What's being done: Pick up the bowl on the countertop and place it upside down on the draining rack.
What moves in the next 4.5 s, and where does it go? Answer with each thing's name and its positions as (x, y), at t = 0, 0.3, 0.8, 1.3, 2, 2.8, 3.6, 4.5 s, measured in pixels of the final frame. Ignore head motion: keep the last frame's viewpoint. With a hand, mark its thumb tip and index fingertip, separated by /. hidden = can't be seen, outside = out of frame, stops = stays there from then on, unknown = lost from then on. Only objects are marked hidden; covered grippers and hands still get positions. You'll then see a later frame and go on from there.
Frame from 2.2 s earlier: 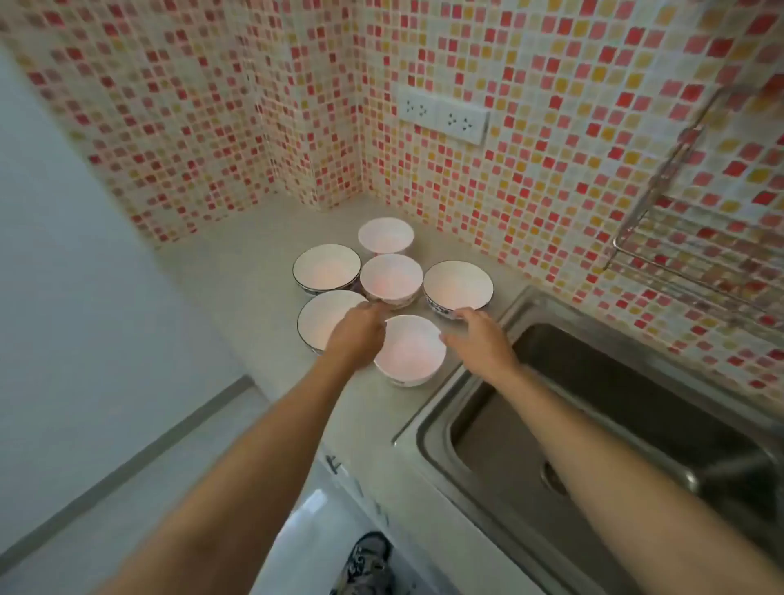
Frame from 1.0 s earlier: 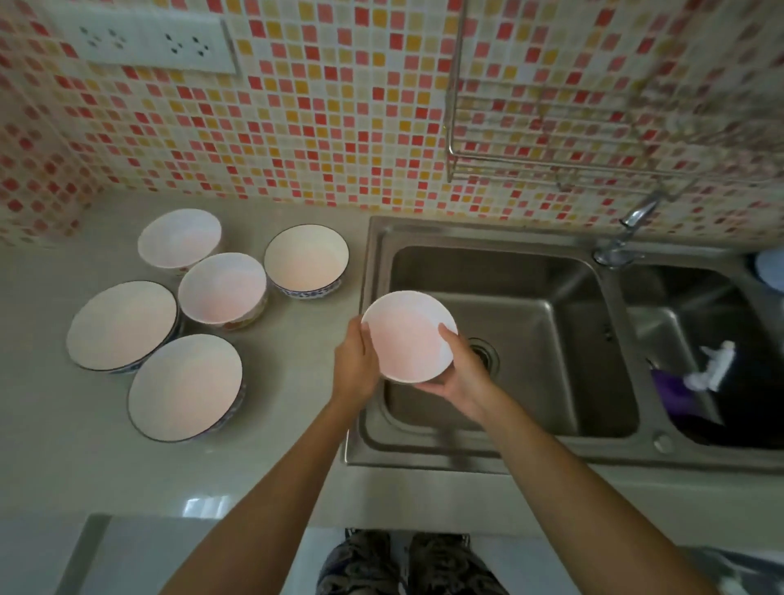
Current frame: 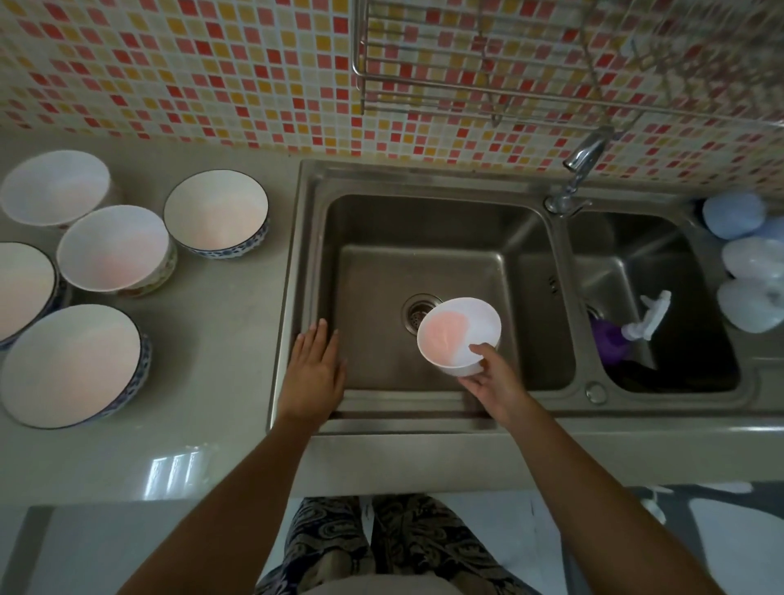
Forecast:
white bowl with bear cartoons: (458, 336) (452, 333) (450, 329) (452, 330) (436, 326) (463, 306) (587, 150) (546, 25)
left hand: (344, 359)/(334, 334) (345, 358)/(334, 331) (344, 358)/(333, 332) (343, 358)/(333, 332) (342, 360)/(333, 330) (352, 336)/(340, 293) (467, 122)/(451, 45) (486, 115)/(457, 35)
right hand: (468, 351)/(471, 343) (458, 347)/(467, 337) (450, 342)/(469, 332) (442, 339)/(468, 328) (424, 361)/(456, 313) (445, 328)/(477, 303) (689, 152)/(620, 165) (550, 85)/outside

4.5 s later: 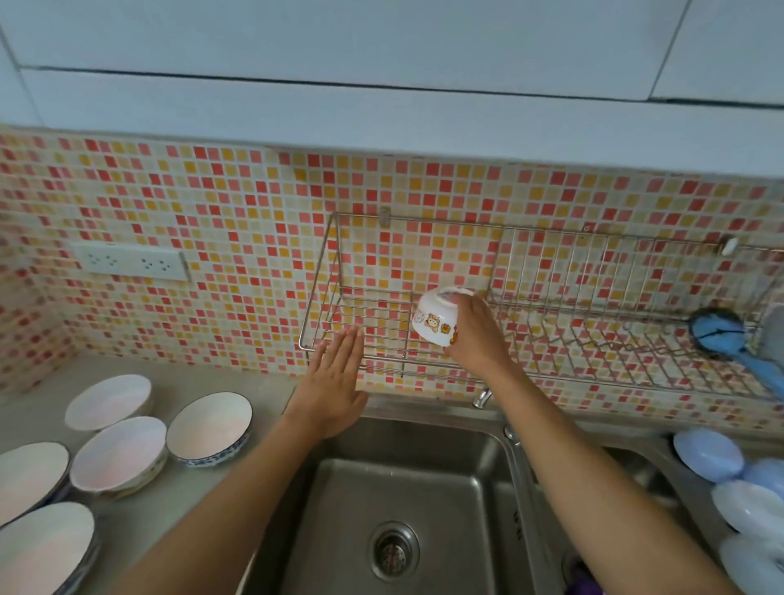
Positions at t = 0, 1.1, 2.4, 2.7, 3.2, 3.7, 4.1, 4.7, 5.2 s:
white bowl with bear cartoons: (442, 315) (459, 322) stops
white bowl with green cartoon print: (119, 455) (119, 455) (114, 454) (101, 446) (170, 440) (335, 495) (406, 546) (408, 567) (404, 562)
left hand: (370, 378)/(360, 330) (369, 388)/(350, 338) (75, 477)/(72, 449) (61, 448)/(53, 428) (117, 431)/(137, 421) (285, 473)/(301, 465) outside/(313, 567) outside/(294, 580) outside/(293, 580)
right hand: (445, 351)/(452, 297) (440, 345)/(460, 319) (136, 478)/(148, 479) (128, 471)/(137, 465) (185, 448)/(204, 446) (354, 508)/(367, 499) (418, 565)/(440, 536) (401, 588)/(434, 568) outside/(429, 558)

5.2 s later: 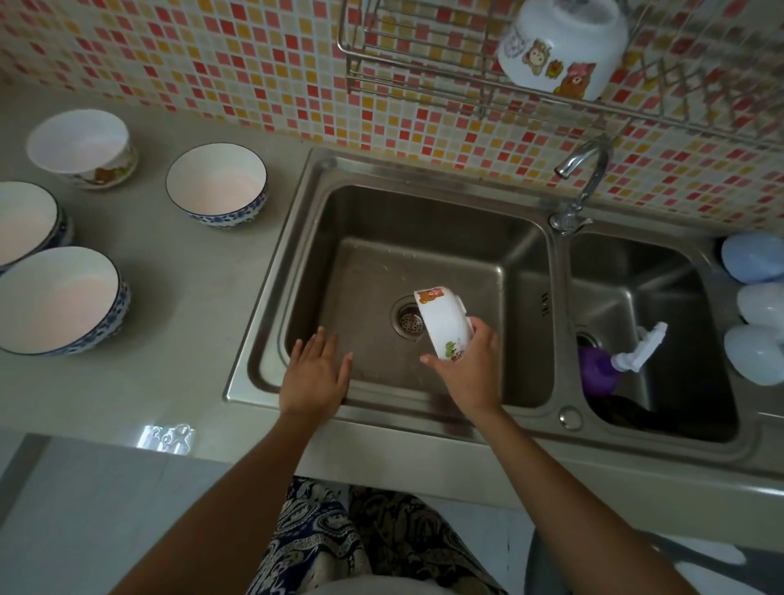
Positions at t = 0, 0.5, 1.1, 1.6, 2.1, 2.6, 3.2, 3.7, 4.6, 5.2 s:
white bowl with green cartoon print: (443, 323) (443, 335) (468, 269) (502, 127) outside (437, 13) (426, 20) (435, 22) stops
left hand: (350, 352)/(333, 329) (348, 354)/(329, 326) (363, 237)/(353, 184) (383, 107)/(381, 22) (377, 104)/(378, 14) (375, 113)/(379, 16) (387, 86)/(378, 8) (455, 40)/outside (156, 67)/(143, 15) (25, 128)/(7, 106)
right hand: (421, 357)/(467, 321) (449, 378)/(464, 330) (494, 274)/(496, 278) (563, 127)/(535, 136) outside (439, 58)/outside (449, 12)/outside (518, 51)/(583, 10) (229, 86)/(256, 27) (71, 134)/(118, 132)

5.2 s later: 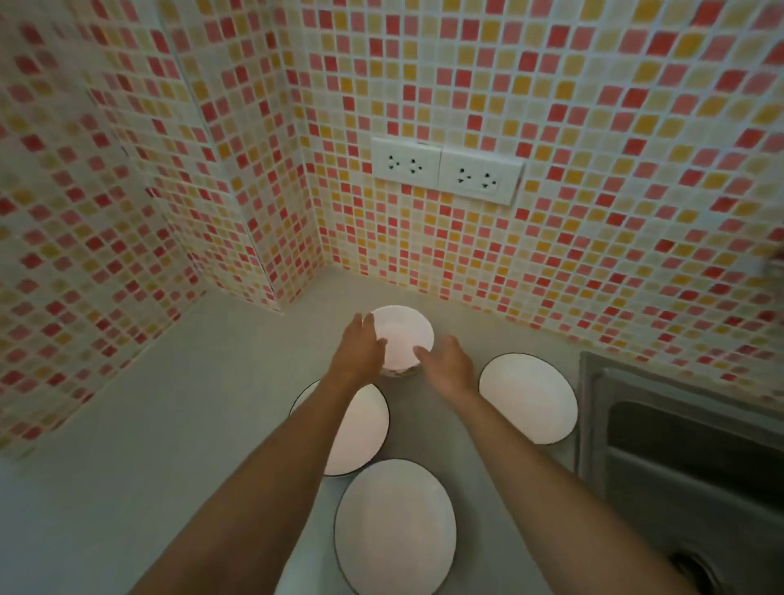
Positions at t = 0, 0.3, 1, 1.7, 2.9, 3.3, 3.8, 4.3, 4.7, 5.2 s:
white bowl with green cartoon print: (399, 339) (397, 339) (534, 370) outside outside outside outside outside outside outside
left hand: (380, 336)/(365, 314) (374, 345)/(356, 329) (483, 343)/(482, 340) outside outside outside outside outside outside outside
right hand: (417, 347)/(439, 340) (414, 359)/(424, 351) (574, 405)/(567, 386) outside outside outside outside outside outside outside

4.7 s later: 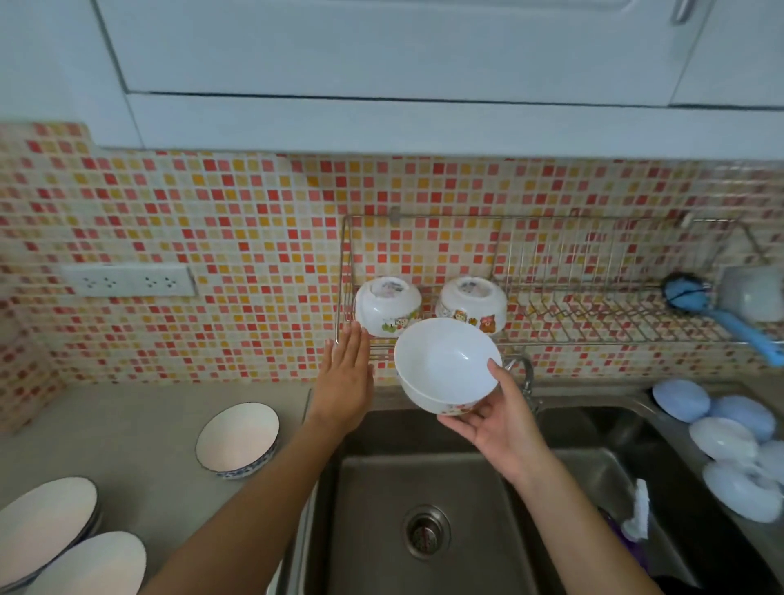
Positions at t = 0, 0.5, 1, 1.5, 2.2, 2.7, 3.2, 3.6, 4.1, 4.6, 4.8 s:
white bowl with green cartoon print: (446, 366) (431, 270) (385, 290) (383, 301) stops
blue floral patterned bowl: (89, 567) (89, 567) (89, 567) (89, 567) (89, 567) (89, 567) (89, 567) outside (236, 523) (410, 520) (453, 532)
left hand: (376, 362)/(365, 326) (375, 364)/(366, 324) (374, 365)/(365, 324) (382, 361)/(366, 323) (412, 321)/(391, 286) (328, 347)/(319, 315) (27, 586)/(23, 570) outside (183, 508)/(199, 495) (372, 487)/(377, 477) (388, 562)/(379, 537)
right hand: (481, 366)/(465, 372) (426, 276)/(448, 263) (400, 321)/(389, 270) (390, 319)/(392, 276) (446, 322)/(471, 292) (356, 340)/(369, 313) (142, 548)/(174, 520) (140, 592)/(136, 573) (265, 547)/(272, 518) (433, 553)/(425, 532) (472, 569)/(469, 550)

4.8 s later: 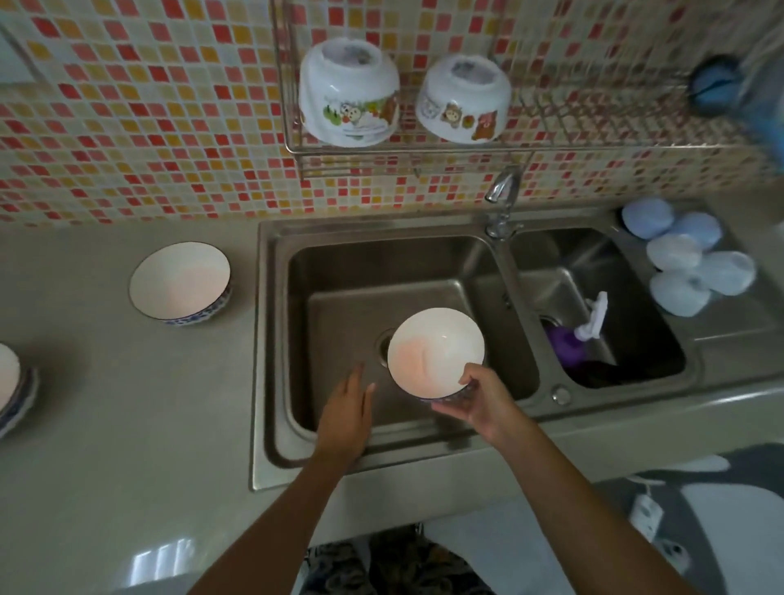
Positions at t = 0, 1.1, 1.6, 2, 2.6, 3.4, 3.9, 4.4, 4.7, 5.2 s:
blue floral patterned bowl: (436, 353) (442, 355) (436, 350) (435, 360) (503, 247) (588, 5) (496, 43) (453, 90) (453, 92) (460, 95)
left hand: (374, 384)/(361, 364) (369, 414)/(344, 389) (370, 415)/(343, 390) (370, 416)/(344, 388) (402, 193)/(393, 134) (432, 158)/(402, 101) (432, 157)/(403, 99) (432, 158)/(401, 102) (434, 159)/(400, 103) (441, 124)/(409, 77)
right hand: (455, 381)/(449, 365) (441, 376)/(460, 344) (437, 383)/(462, 339) (443, 369)/(459, 360) (539, 272)/(515, 252) (583, 34)/(606, 8) (486, 103)/(523, 5) (468, 136)/(464, 52) (467, 146)/(461, 59) (475, 136)/(469, 68)

